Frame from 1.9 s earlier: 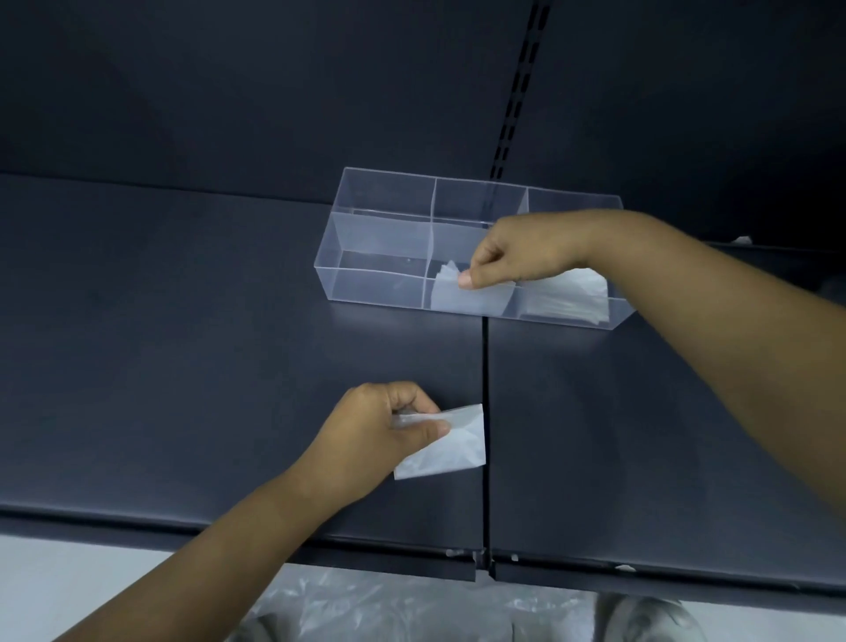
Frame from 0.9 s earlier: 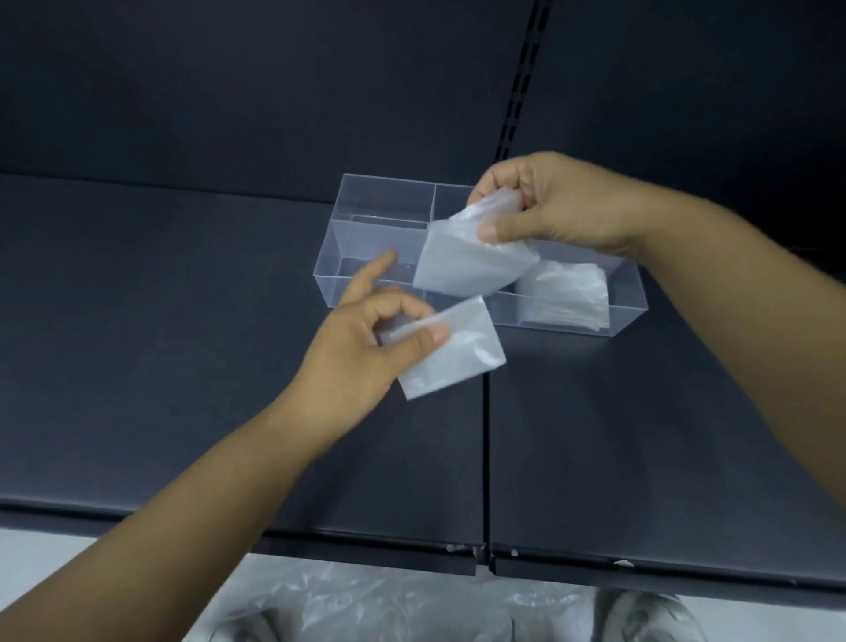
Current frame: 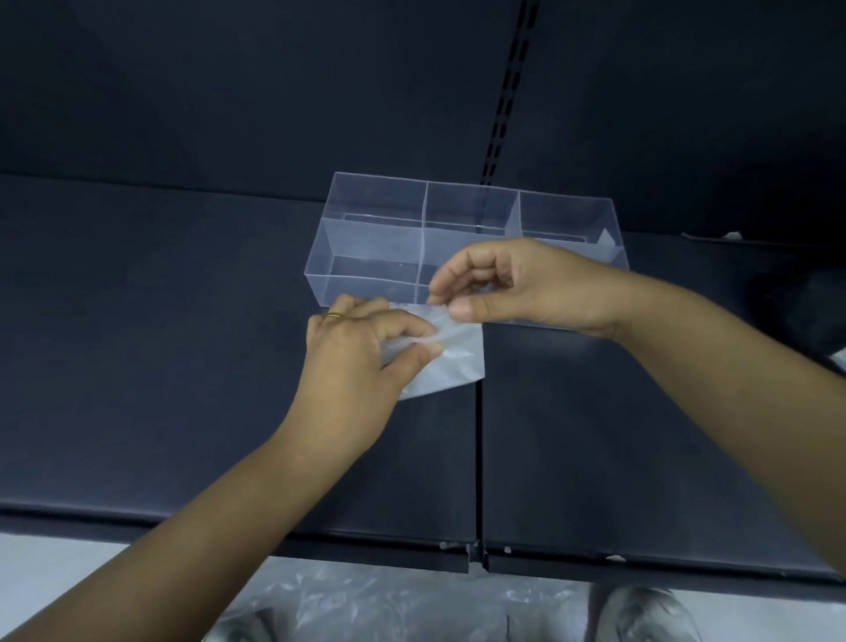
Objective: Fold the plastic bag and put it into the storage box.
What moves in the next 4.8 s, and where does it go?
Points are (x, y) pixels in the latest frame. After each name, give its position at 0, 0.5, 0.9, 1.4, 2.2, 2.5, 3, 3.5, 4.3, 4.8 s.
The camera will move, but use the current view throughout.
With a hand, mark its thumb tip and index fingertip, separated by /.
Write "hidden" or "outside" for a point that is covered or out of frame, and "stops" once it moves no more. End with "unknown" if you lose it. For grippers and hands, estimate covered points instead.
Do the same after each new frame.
folded white plastic bag: (443, 319) (446, 380) (438, 356) (460, 277) (468, 281) (468, 292) hidden hidden hidden hidden
folded white plastic bag: (446, 364) (449, 446) (448, 429) (441, 430) (447, 431) (444, 421) (470, 292) stops
left hand: (437, 345)/(442, 337) (446, 433)/(452, 430) (444, 419)/(448, 423) (438, 415)/(438, 423) (445, 413)/(441, 424) (441, 406)/(438, 414) (409, 337)/(417, 338) (414, 429)/(422, 425) (405, 594)/(385, 489) (451, 611)/(453, 606)
right hand: (452, 309)/(431, 293) (461, 414)/(441, 374) (460, 352)/(463, 359) (472, 266)/(486, 245) (508, 250)/(499, 245) (454, 255)/(488, 278) (484, 270)/(488, 272) (485, 260)/(492, 256) outside (620, 523)/(597, 560)

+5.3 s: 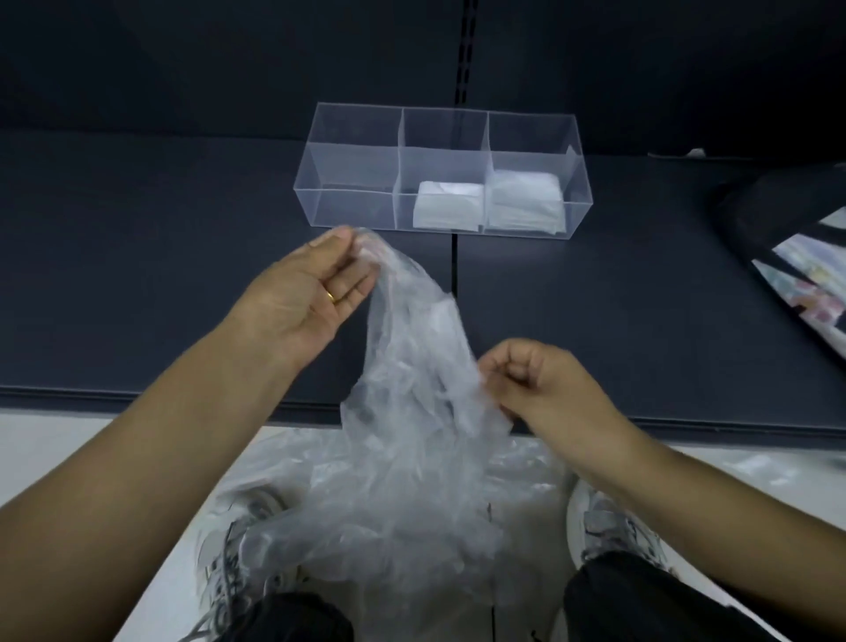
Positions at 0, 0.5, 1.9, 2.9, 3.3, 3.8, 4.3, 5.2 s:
translucent plastic bag with handles: (420, 384) (408, 347) (410, 278) (422, 302) (425, 351) (419, 337) (455, 334) (471, 323)
left hand: (352, 232)/(356, 230) (412, 454)/(383, 303) (300, 233)/(310, 263) (314, 330)/(318, 341) (336, 374)/(324, 376) (325, 315)/(322, 323) (397, 258)/(392, 269) (402, 311)/(392, 273)
right hand: (476, 373)/(470, 385) (456, 339)/(493, 294) (470, 333)/(459, 339) (592, 312)/(597, 355) (599, 316)/(610, 327) (542, 267)/(550, 253) (398, 298)/(396, 265) (405, 378)/(417, 326)

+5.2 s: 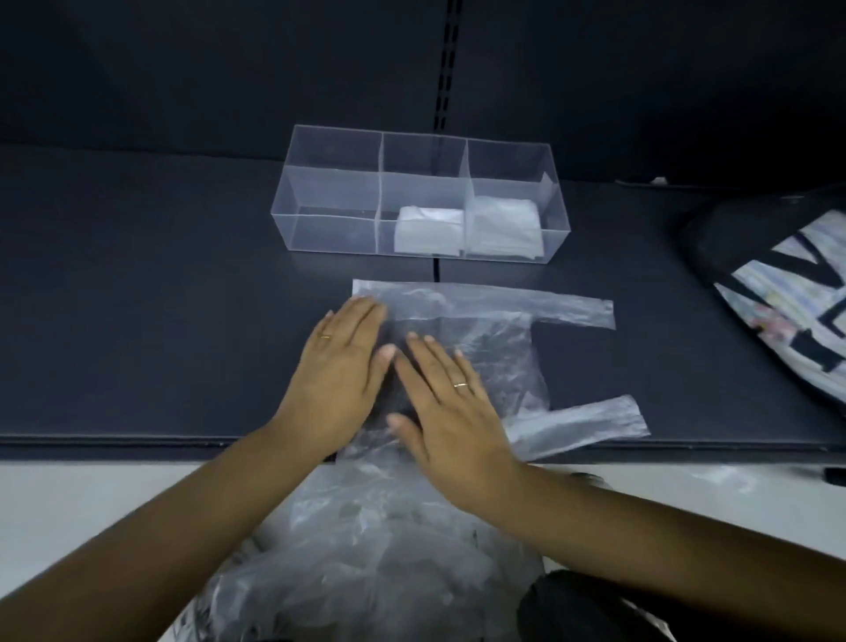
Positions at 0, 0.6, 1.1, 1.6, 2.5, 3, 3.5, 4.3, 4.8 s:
translucent plastic bag with handles: (456, 351) (456, 372) (427, 384) (462, 375) (435, 366) (451, 344) (437, 358) (444, 354) (437, 344)
left hand: (387, 341)/(375, 300) (408, 533)/(423, 440) (354, 458)/(377, 456) (392, 417)/(394, 366) (342, 381)/(323, 365) (417, 425)/(370, 364) (408, 438)/(364, 372) (379, 404)/(385, 383) (285, 351)/(297, 355)
right hand: (391, 410)/(402, 354) (531, 463)/(553, 383) (565, 449)/(561, 458) (567, 341)/(573, 350) (544, 285)/(557, 296) (383, 370)/(370, 333) (537, 307)/(543, 267) (495, 412)/(491, 334) (473, 326)/(479, 337)

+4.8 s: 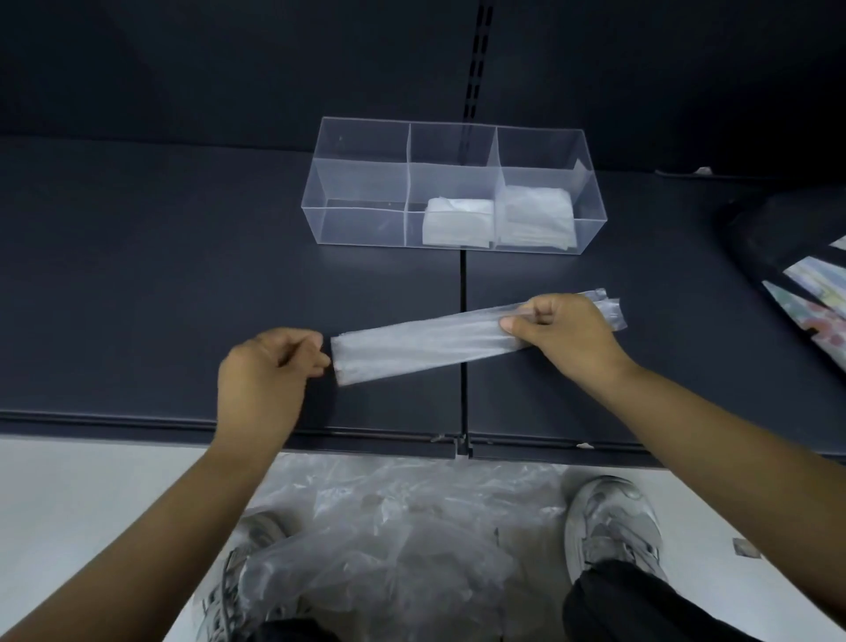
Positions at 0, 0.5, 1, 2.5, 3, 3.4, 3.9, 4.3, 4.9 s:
translucent plastic bag with handles: (463, 339) (470, 331) (476, 334) (444, 373) (420, 353) (412, 376) (415, 384) (431, 392) (445, 394)
left hand: (312, 341)/(323, 346) (450, 410)/(424, 349) (430, 393)/(419, 343) (423, 322)/(446, 331) (456, 409)/(451, 396) (445, 443)/(454, 455) (442, 428)/(422, 436) (454, 433)/(424, 411) (481, 495)/(469, 416)
right hand: (500, 321)/(506, 332) (555, 302)/(570, 282) (599, 324)/(604, 311) (495, 409)/(493, 396) (460, 383)/(455, 361) (449, 403)/(447, 384) (457, 394)/(471, 380) (466, 439)/(474, 443) (481, 451)/(485, 441)

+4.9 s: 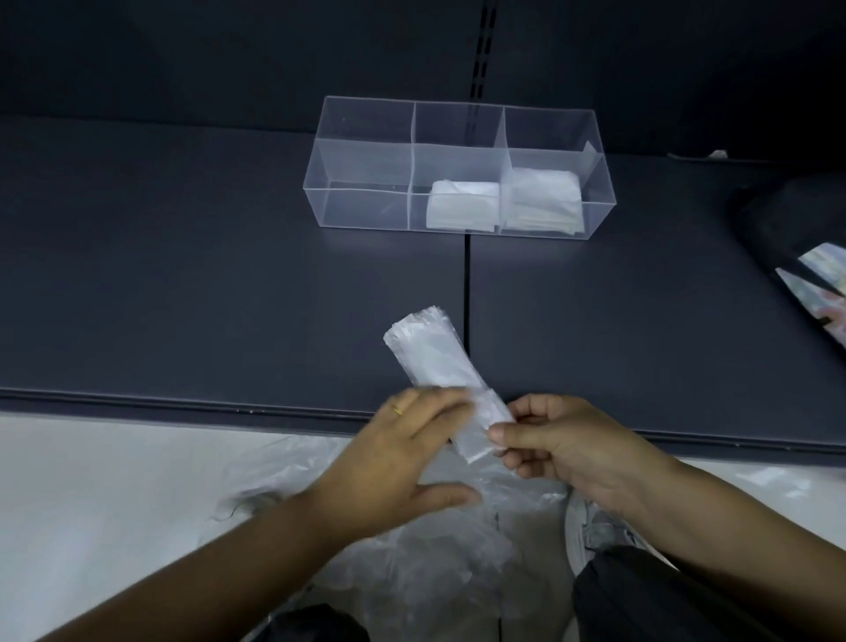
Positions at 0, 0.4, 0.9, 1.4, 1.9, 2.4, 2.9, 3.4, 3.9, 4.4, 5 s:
translucent plastic bag with handles: (447, 379) (442, 364) (434, 344) (433, 342) (429, 342) (459, 182) (456, 194) (465, 192) stops
translucent plastic bag with handles: hidden hidden hidden hidden hidden hidden hidden (401, 538) (407, 545) (450, 397) (406, 325)
left hand: (481, 479)/(471, 401) (460, 411)/(466, 391) (402, 333)/(390, 313) (438, 369)/(399, 304) (441, 365)/(452, 270) (401, 324)/(402, 329) (392, 350)/(389, 350) (390, 424)/(379, 365) (468, 513)/(468, 422) (386, 347)/(392, 377) (326, 348)/(337, 362)
right hand: (482, 436)/(487, 426) (504, 453)/(464, 359) (447, 338)/(459, 346) (449, 360)/(466, 361) (448, 329)/(437, 311) (481, 174)/(480, 168) (432, 172)/(454, 199) (423, 530)/(444, 512) (457, 494)/(467, 498) (612, 291)/(594, 322) (546, 361)/(555, 385)

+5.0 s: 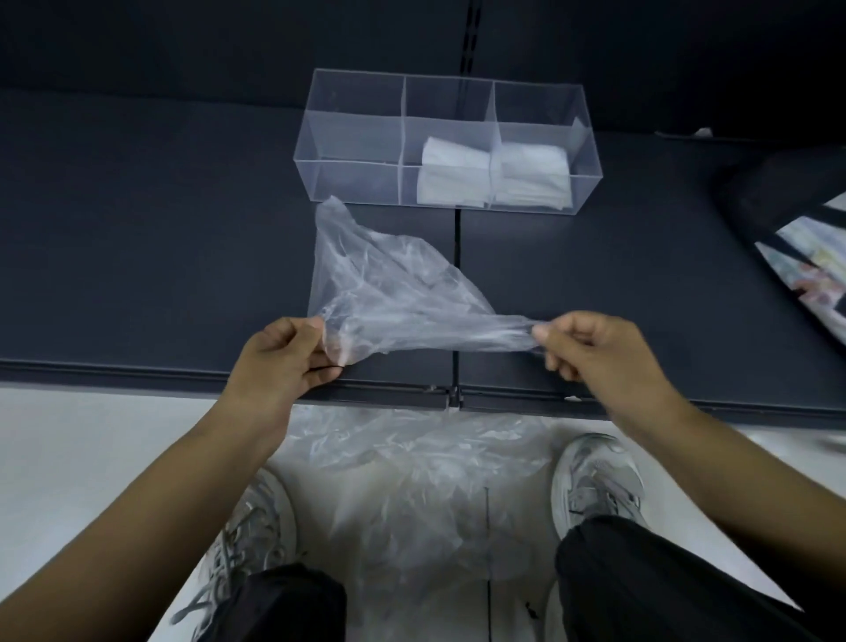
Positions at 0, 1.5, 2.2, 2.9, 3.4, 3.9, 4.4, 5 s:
translucent plastic bag with handles: (397, 294) (565, 332) (476, 413) (479, 419) (416, 354) (389, 343) (401, 306) (405, 302)
left hand: (319, 317)/(330, 330) (424, 314)/(402, 293) (375, 316)/(374, 334) (350, 327)/(351, 318) (351, 247)/(353, 259) (318, 245)/(319, 265) (306, 216)/(318, 227) (340, 385)/(354, 406)
right hand: (533, 328)/(542, 351) (614, 223)/(563, 245) (535, 385)/(505, 273) (541, 242)/(545, 258) (524, 219)/(543, 234) (518, 286)/(531, 292) (616, 198)/(622, 190) (507, 355)/(492, 366)

